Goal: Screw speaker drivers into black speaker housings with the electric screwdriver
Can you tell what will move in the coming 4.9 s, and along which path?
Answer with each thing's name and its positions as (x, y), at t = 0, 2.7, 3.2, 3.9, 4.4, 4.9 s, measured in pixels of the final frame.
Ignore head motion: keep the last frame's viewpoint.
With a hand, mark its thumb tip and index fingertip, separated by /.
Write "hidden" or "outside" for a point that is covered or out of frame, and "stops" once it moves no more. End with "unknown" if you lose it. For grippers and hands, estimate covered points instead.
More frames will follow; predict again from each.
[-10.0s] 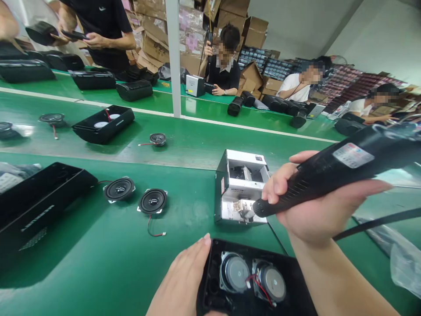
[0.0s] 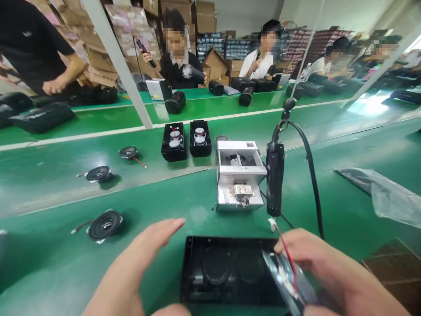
black speaker housing: (234, 272) (234, 278) (231, 264) (221, 277) (220, 271) (222, 270)
round speaker driver with red wire: (289, 283) hidden (251, 263) stops
round speaker driver with red wire: (105, 226) hidden (196, 314) (210, 275) (215, 269) (219, 269)

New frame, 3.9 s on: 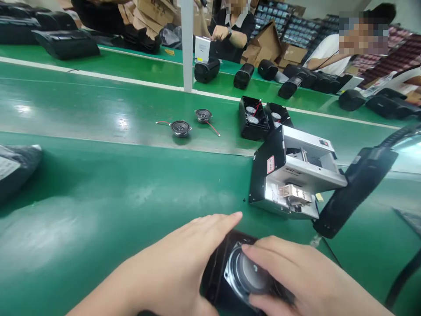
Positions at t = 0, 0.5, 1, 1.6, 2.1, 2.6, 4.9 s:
black electric screwdriver: (354, 190) (354, 190) (354, 190) (354, 190) (354, 190) (343, 191) hidden
black speaker housing: (263, 279) (263, 272) (264, 271) (262, 268) (262, 265) (289, 275) (279, 264)
round speaker driver with red wire: (249, 272) (243, 263) (244, 263) (243, 263) (246, 260) (250, 253) hidden
left hand: outside/(241, 217) (226, 313)/(242, 223) (220, 303)/(240, 221) (225, 298)/(245, 223) (219, 272)/(236, 213) (260, 279)/(274, 255) (271, 266)/(279, 259)
right hand: (261, 284)/(245, 256) (253, 275)/(238, 257) (254, 275)/(236, 252) (257, 277)/(239, 256) (284, 277)/(272, 256) (345, 186)/(323, 181) unknown

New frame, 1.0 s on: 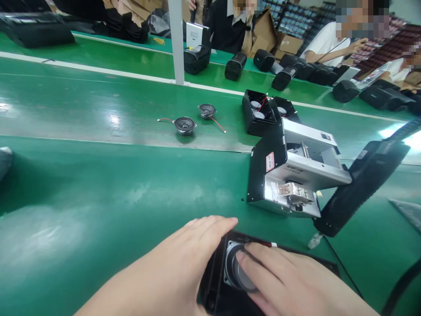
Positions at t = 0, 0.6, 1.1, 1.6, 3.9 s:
black electric screwdriver: (360, 186) (360, 186) (360, 186) (334, 187) hidden
black speaker housing: (266, 281) (263, 278) (264, 274) (292, 283) (282, 270)
round speaker driver with red wire: (243, 268) (243, 267) (245, 267) (251, 259) hidden
left hand: (219, 315)/(238, 226) (224, 310)/(244, 228) (218, 280)/(235, 217) (261, 286)/(275, 260) (272, 270)/(280, 263)
right hand: (255, 282)/(235, 258) (258, 283)/(239, 261) (289, 288)/(275, 264) (348, 183)/(325, 177) unknown

